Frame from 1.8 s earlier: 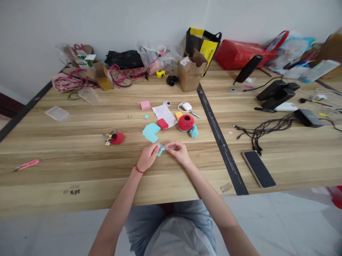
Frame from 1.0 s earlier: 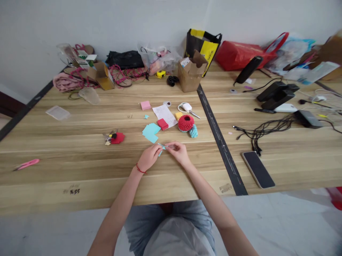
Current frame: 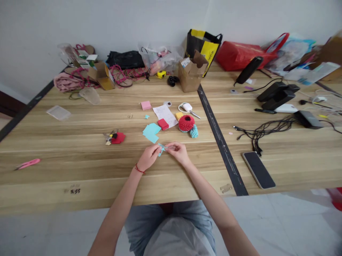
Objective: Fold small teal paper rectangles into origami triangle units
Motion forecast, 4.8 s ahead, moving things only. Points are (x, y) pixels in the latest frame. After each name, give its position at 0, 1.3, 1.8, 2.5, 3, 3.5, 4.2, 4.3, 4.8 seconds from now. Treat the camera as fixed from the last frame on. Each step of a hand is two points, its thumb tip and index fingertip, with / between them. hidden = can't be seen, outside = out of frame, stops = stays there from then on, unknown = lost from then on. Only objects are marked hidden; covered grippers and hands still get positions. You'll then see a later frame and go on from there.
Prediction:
left hand: (161, 148)/(160, 154) (162, 149)/(162, 150) (163, 149)/(164, 147) (163, 149)/(162, 149) (163, 149)/(161, 150) (163, 149)/(162, 151) (163, 149)/(162, 151) (163, 149)/(162, 151) (163, 149)/(163, 149)

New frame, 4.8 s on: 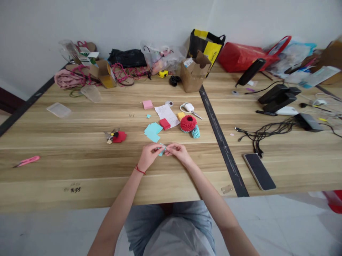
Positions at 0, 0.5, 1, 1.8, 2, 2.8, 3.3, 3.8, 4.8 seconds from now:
small teal folded paper piece: (164, 147) (164, 148) (164, 148) (164, 148) (164, 147) (164, 147) (165, 146) (166, 147) (183, 137)
right hand: (167, 149)/(167, 149) (167, 149)/(167, 149) (168, 149)/(166, 149) (166, 149)/(166, 149) (165, 148)/(166, 149) (167, 147)/(166, 145) (167, 148)/(167, 146) (168, 149)/(168, 150) (182, 137)/(184, 139)

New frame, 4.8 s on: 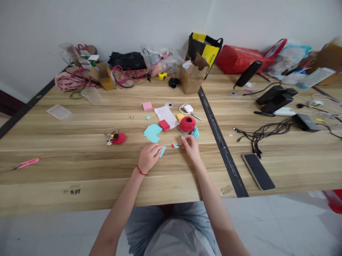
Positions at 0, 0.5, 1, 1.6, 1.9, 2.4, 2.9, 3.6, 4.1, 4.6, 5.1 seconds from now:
small teal folded paper piece: (183, 138) (177, 141) (171, 144) (167, 146) (168, 146) (167, 148) (169, 148) (168, 150) stops
stack of teal and red origami units: (175, 146) (175, 146) (165, 149) (162, 148) stops
right hand: (182, 138)/(184, 140) (176, 142)/(177, 143) (170, 146)/(171, 145) (170, 148)/(169, 145) (170, 148)/(170, 145) (169, 149)/(169, 148) (170, 149)/(169, 147) (169, 151)/(169, 153) stops

